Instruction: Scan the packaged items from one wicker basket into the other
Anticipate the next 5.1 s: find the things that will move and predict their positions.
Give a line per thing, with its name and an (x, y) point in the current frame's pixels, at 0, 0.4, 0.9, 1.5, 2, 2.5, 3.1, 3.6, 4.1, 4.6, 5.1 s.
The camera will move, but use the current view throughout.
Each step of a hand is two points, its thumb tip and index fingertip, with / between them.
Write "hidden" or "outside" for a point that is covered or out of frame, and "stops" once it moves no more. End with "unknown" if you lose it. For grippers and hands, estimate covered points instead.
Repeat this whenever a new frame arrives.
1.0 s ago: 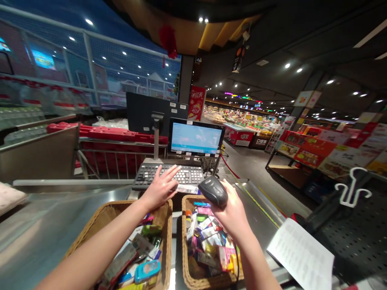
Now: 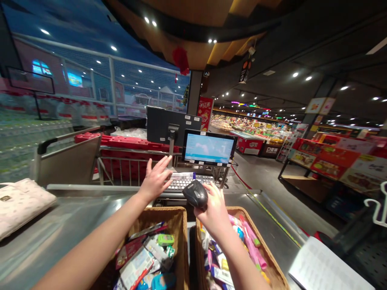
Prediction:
black handheld barcode scanner: (195, 195) (191, 198) (186, 203) (173, 214) (163, 223) (161, 224) (199, 219) (256, 222) (270, 225) (272, 222) (260, 219)
slim white and purple packet: (183, 177) (177, 177) (165, 184) (147, 217) (136, 244) hidden hidden hidden hidden hidden hidden
flat pink packet: hidden hidden hidden hidden hidden hidden hidden hidden hidden (247, 261) (229, 238)
right hand: (200, 208)/(196, 193) (195, 212)/(191, 196) (190, 218)/(184, 202) (178, 228)/(171, 213) (168, 238)/(162, 221) (165, 240)/(159, 225) (201, 234)/(198, 214) (254, 237)/(258, 216) (271, 241)/(272, 219) (273, 237)/(273, 216) (262, 233)/(260, 212)

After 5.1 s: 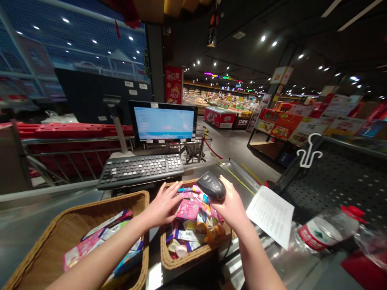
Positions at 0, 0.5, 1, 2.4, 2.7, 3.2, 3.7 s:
black handheld barcode scanner: (212, 187) (192, 183) (161, 187) (135, 201) (129, 207) (122, 213) (122, 224)
flat pink packet: (188, 209) (162, 191) (128, 183) (87, 205) (86, 226) (90, 260) (94, 265)
left hand: (174, 214)/(184, 199) (148, 197)/(156, 182) (115, 193)/(122, 175) (76, 216)/(86, 194) (73, 239)/(87, 213) (83, 274)/(98, 246) (95, 277)/(110, 248)
right hand: (212, 199)/(212, 180) (193, 196)/(192, 179) (166, 201)/(157, 186) (140, 218)/(134, 203) (133, 224)/(127, 208) (126, 229)/(121, 213) (127, 240)/(118, 223)

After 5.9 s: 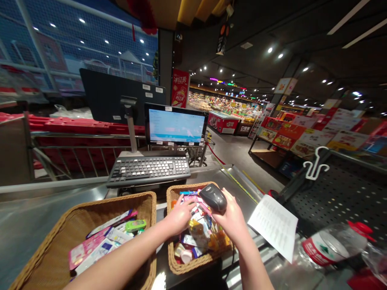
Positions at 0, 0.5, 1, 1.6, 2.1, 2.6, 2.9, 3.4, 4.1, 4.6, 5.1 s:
black handheld barcode scanner: (213, 198) (206, 193) (187, 189) (165, 195) (159, 197) (147, 203) (140, 205) (134, 211) (155, 209) (201, 199) (209, 195)
small yellow candy pack: (195, 209) (183, 200) (165, 182) (145, 172) (137, 177) (120, 198) (113, 218) (127, 231) hidden hidden (128, 238)
left hand: (190, 221)/(191, 223) (175, 201)/(174, 200) (156, 184)/(155, 184) (132, 177)/(133, 176) (123, 182)/(125, 180) (106, 203)/(106, 203) (99, 222)/(98, 224) (117, 236)/(117, 237) (139, 226)/(149, 214) (181, 228)/(177, 211) (182, 218)/(186, 215)
right hand: (213, 210)/(213, 193) (208, 205)/(206, 187) (190, 202)/(186, 183) (172, 211)/(162, 189) (166, 213)/(156, 196) (154, 217)/(146, 201) (147, 219)/(138, 205) (141, 226)/(132, 211) (160, 221)/(150, 207) (205, 212)/(200, 194) (211, 207)/(208, 189)

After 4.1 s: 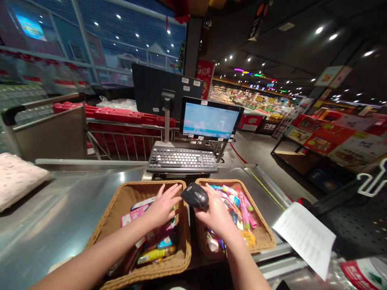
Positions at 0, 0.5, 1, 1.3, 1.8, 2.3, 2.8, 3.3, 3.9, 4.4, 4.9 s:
black handheld barcode scanner: (195, 197) (237, 195) (245, 192) (248, 193) (246, 195) (245, 197) (240, 194) (218, 192) (199, 194) (187, 197) (174, 201)
slim white and purple packet: hidden hidden hidden hidden (219, 205) (218, 204) (213, 187) (198, 168) (183, 171) (165, 182) (139, 205)
left hand: (176, 209)/(183, 199) (211, 217)/(207, 201) (210, 208)/(213, 206) (222, 207)/(220, 212) (210, 222)/(211, 214) (210, 209)/(210, 213) (205, 182)/(204, 187) (183, 166)/(183, 171) (164, 168)/(167, 172) (149, 179)/(151, 184) (134, 197)/(138, 203)
right hand: (200, 208)/(191, 194) (241, 208)/(236, 190) (247, 204)/(244, 187) (250, 205)/(247, 186) (249, 207)/(245, 190) (248, 209)/(243, 192) (245, 208)/(239, 188) (225, 207)/(216, 186) (206, 209)/(196, 189) (193, 211)/(185, 195) (182, 216)/(171, 196)

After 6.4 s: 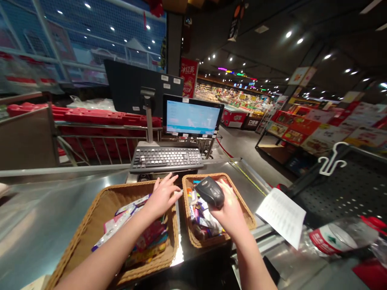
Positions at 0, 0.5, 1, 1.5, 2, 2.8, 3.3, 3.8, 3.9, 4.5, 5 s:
black handheld barcode scanner: (210, 192) (242, 189) (244, 185) (243, 184) (243, 184) (228, 174) (197, 173) (177, 180) (174, 181) (166, 187) (158, 191)
flat pink packet: hidden hidden hidden (216, 204) (217, 203) (202, 172) (184, 157) (168, 155) (166, 155) (152, 169) (147, 202)
left hand: (181, 193)/(180, 193) (211, 185)/(210, 188) (215, 192)/(216, 192) (217, 209)/(220, 195) (214, 208)/(219, 193) (196, 176)/(198, 163) (174, 164)/(175, 151) (155, 163)/(155, 148) (153, 163)/(152, 149) (138, 178)/(138, 164) (136, 210)/(136, 198)
right hand: (213, 205)/(209, 185) (243, 200)/(243, 184) (245, 195)/(245, 181) (245, 194)/(244, 179) (245, 194)/(243, 180) (231, 185)/(229, 168) (202, 185)/(196, 167) (184, 194)/(175, 176) (181, 196)/(172, 177) (170, 200)/(165, 185) (165, 203)/(157, 189)

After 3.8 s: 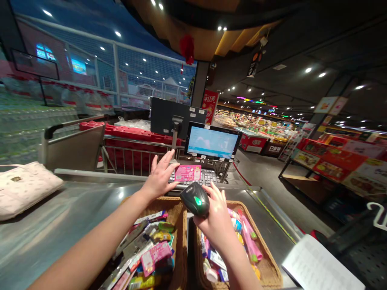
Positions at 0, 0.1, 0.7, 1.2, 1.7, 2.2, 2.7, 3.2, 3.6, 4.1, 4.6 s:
black handheld barcode scanner: (195, 200) (193, 200) (184, 205) (177, 207) (182, 208) (219, 212) (249, 215) (255, 213) (254, 213) (248, 210) (238, 203)
flat pink packet: (188, 174) (186, 174) (172, 185) (161, 218) (165, 222) stops
slim white and purple packet: hidden hidden hidden hidden hidden hidden hidden hidden (219, 221) (216, 206) (207, 190)
left hand: (177, 179)/(179, 166) (175, 179)/(176, 166) (160, 192)/(162, 178) (151, 223)/(153, 212) (161, 226)/(164, 208) (194, 225)/(197, 212) (220, 224)/(217, 221) (220, 230)/(218, 227) (213, 223)/(213, 221) (204, 205)/(205, 203) (194, 191)/(195, 188)
right hand: (201, 216)/(194, 195) (198, 217)/(191, 196) (187, 219)/(184, 202) (181, 222)/(176, 205) (186, 223)/(181, 206) (222, 226)/(219, 208) (251, 229)/(251, 208) (258, 226)/(257, 206) (257, 226)/(256, 207) (250, 223)/(249, 204) (240, 216)/(239, 197)

